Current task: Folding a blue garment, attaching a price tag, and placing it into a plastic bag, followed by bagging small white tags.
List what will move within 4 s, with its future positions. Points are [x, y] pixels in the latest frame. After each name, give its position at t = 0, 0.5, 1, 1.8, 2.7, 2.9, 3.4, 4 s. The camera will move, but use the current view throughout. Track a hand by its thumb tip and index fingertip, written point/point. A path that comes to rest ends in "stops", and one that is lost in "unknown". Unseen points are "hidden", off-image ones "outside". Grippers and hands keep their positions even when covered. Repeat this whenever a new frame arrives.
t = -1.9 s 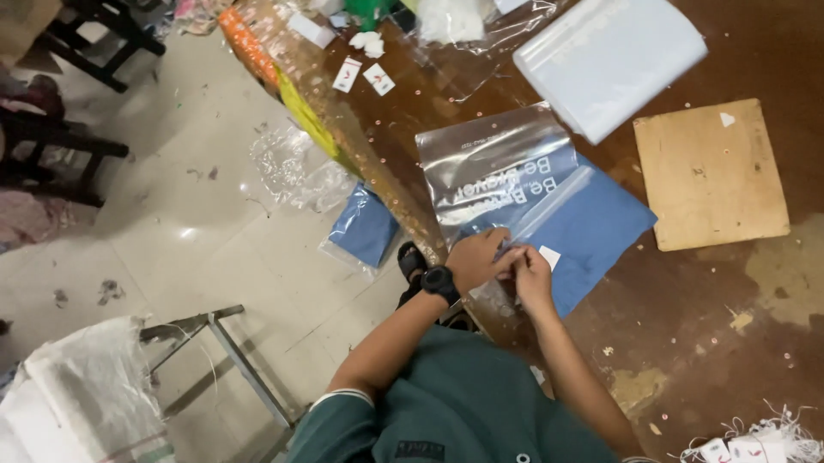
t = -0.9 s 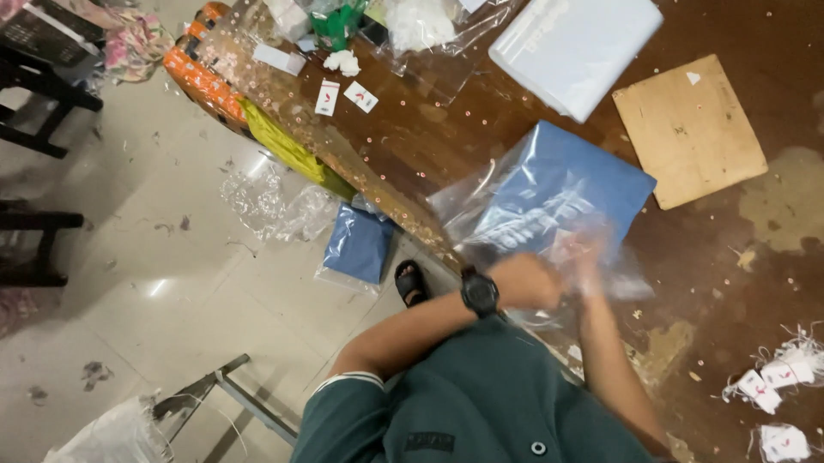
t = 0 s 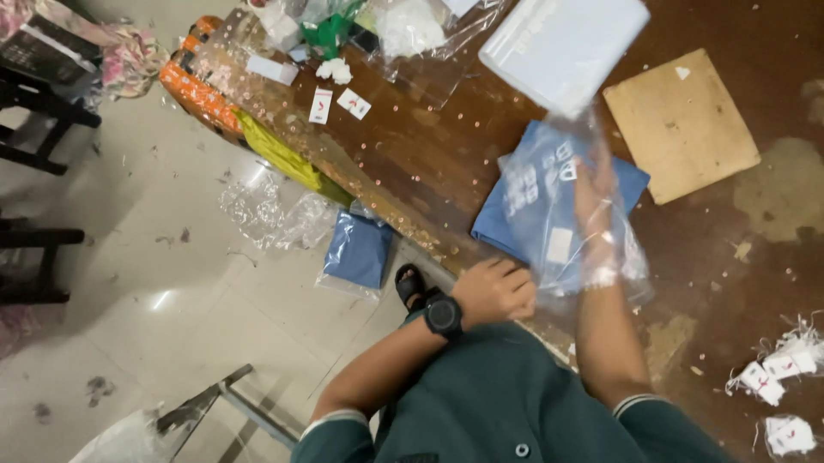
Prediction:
clear plastic bag with white lettering: [573, 212] [488, 111] [452, 95] [449, 106] [534, 183] [533, 191] [516, 202] [512, 183]
folded blue garment: [558, 203] [558, 203] [559, 240] [483, 257] [529, 180] [530, 178] [516, 193] [508, 168]
left hand: [537, 302]/[521, 295] [505, 205]/[512, 184] [516, 253]/[498, 243] [439, 146]/[446, 144] [560, 301]/[577, 303] [544, 294]/[566, 285] [497, 289]/[512, 279] [480, 278]/[477, 291]
right hand: [578, 160]/[602, 136] [547, 241]/[550, 232] [592, 275]/[619, 270] [513, 287]/[514, 274] [527, 217]/[540, 217] [542, 205]/[554, 203] [522, 230]/[541, 212] [513, 286]/[518, 287]

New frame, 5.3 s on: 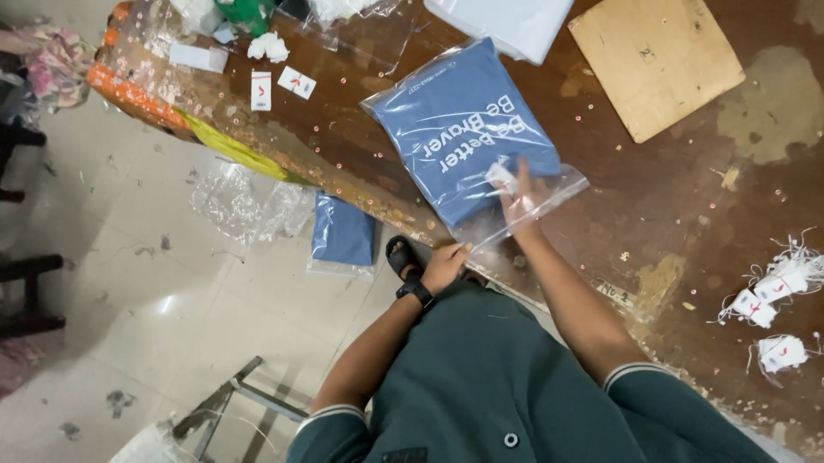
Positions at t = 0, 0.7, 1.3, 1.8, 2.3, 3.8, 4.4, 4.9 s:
clear plastic bag with white lettering: [474, 144] [477, 149] [474, 188] [533, 102] hidden hidden hidden hidden
folded blue garment: [466, 131] [470, 133] [464, 177] [531, 90] hidden hidden hidden hidden
clear bag of white fasteners: [348, 15] [348, 15] [348, 15] [348, 15] [348, 15] [450, 128] [466, 124] [485, 126]
yellow sheet of red stickers: hidden hidden hidden hidden outside [384, 126] [403, 101] [403, 101]
pair of white tag stacks with red marks: [279, 86] [279, 86] [279, 86] [279, 86] [279, 86] [279, 86] [279, 86] [306, 75]
left hand: [470, 243]/[464, 264] [475, 249]/[476, 271] [466, 291]/[453, 308] [426, 277]/[412, 285] [444, 251]/[441, 250] [401, 195]/[387, 170] [282, 101]/[249, 95] [311, 83]/[292, 57]
right hand: [500, 181]/[515, 161] [476, 254]/[477, 259] [587, 206]/[593, 206] [630, 57]/[612, 54] [639, 275]/[626, 280] [502, 170]/[500, 174] [451, 218]/[458, 228] [470, 234]/[474, 245]

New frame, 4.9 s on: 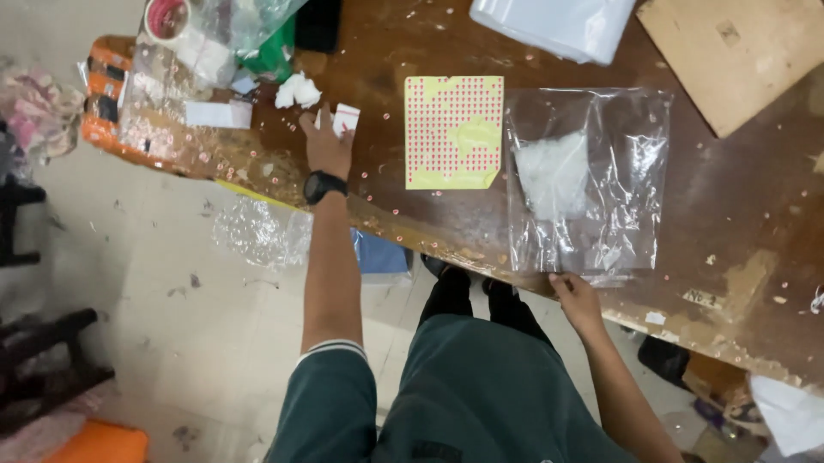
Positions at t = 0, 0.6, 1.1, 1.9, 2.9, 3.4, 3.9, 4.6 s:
clear bag of white fasteners: [586, 183] [581, 187] [572, 182] [576, 181] [575, 171] [610, 177] [599, 179] [599, 179]
pair of white tag stacks with red marks: [337, 121] [488, 210] [600, 317] [582, 116] stops
left hand: [350, 134]/[325, 110] [503, 221]/[499, 215] [575, 270]/[607, 262] [606, 303]/[611, 300] [640, 287]/[657, 256] [772, 314]/[755, 272] outside outside
right hand: [551, 274]/[552, 279] [580, 288]/[580, 267] [628, 320]/[622, 310] [587, 268]/[623, 251] [771, 333]/[788, 320] outside outside outside

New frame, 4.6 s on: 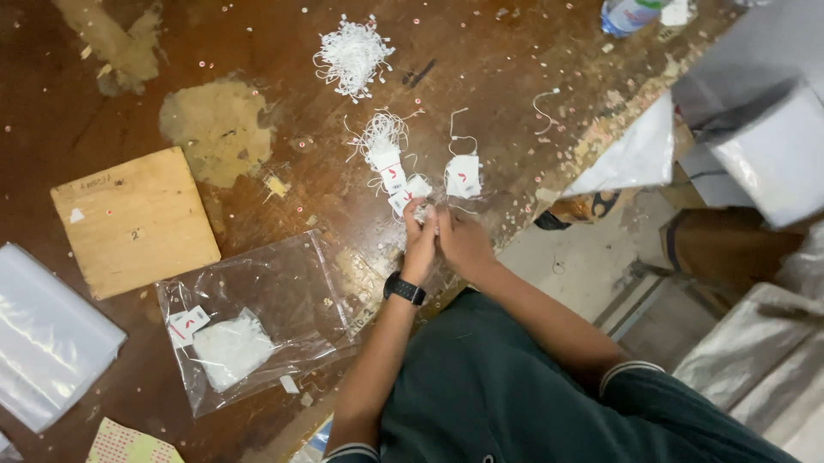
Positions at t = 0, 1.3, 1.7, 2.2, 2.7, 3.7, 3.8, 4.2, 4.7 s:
bundle of white tags with strings: [425, 212] [484, 73] [469, 54] [473, 6] outside [327, 214] [315, 252] [252, 332] [304, 319]
empty clear plastic bag: hidden hidden hidden hidden hidden [284, 86] [261, 133] [228, 173] [228, 173]
left hand: [436, 209]/[418, 196] [499, 56]/[472, 20] [485, 37]/[475, 16] outside outside [337, 203]/[311, 196] [317, 236]/[294, 233] [247, 329]/[235, 316] [313, 331]/[301, 312]
right hand: [442, 240]/[443, 227] [491, 77]/[475, 18] outside outside unknown

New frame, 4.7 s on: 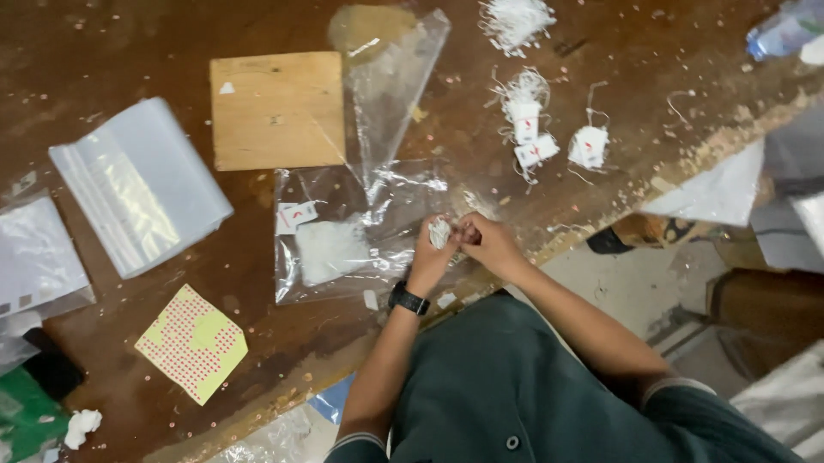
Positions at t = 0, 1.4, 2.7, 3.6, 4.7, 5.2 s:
bundle of white tags with strings: [440, 233] [455, 222] [498, 238] [488, 215] [430, 195] [473, 236]
red rubber band: hidden [495, 211] hidden [483, 225] [437, 209] [480, 229]
left hand: [462, 238]/[450, 220] [473, 211]/[457, 199] [501, 246]/[500, 234] [483, 223]/[482, 214] [426, 197]/[425, 190] [470, 238]/[474, 229]
right hand: [461, 245]/[460, 229] [529, 198]/[503, 177] [502, 240]/[504, 236] [509, 235]/[481, 230] [481, 291]/[459, 257] [517, 250]/[493, 211]

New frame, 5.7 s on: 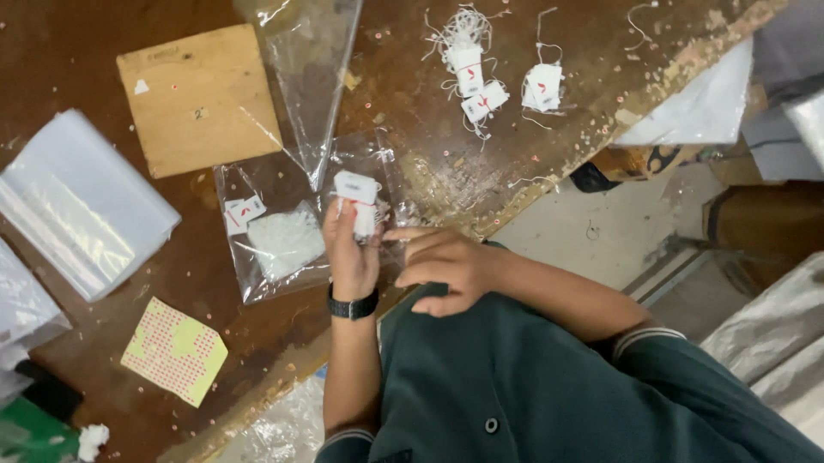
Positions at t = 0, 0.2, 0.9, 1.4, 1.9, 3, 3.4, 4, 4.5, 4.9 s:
clear bag of white fasteners: [303, 221] [303, 221] [303, 221] [306, 228] [300, 246] [220, 282] stops
bundle of white tags with strings: [359, 203] [316, 217] [392, 208] [465, 192] [441, 193] [494, 180] [517, 199] [534, 200] [532, 192] [547, 197]
empty clear plastic bag: [309, 75] [309, 75] [309, 75] [309, 75] [309, 75] [345, 123] [385, 225] [378, 216] [382, 175] [381, 169]
red rubber band: [367, 210] [375, 221] [392, 205] [465, 188] [440, 189] [495, 176] [519, 194] [536, 195] [534, 188] [548, 193]
left hand: [341, 199]/[349, 200] [314, 219]/[320, 203] [391, 212]/[384, 202] [387, 238]/[364, 213] [359, 261]/[338, 240] [331, 198]/[333, 190] [364, 234]/[367, 237] [371, 200]/[374, 195] [429, 273]/[419, 239] [451, 214]/[455, 188]
right hand: [413, 307]/[398, 285] [472, 226]/[433, 215] [433, 247]/[431, 214] [461, 192]/[462, 190] [446, 190]/[448, 190] [490, 178]/[490, 177] [516, 196]/[516, 195] [535, 197]/[534, 197] [532, 185]/[530, 186] [548, 194]/[552, 190]

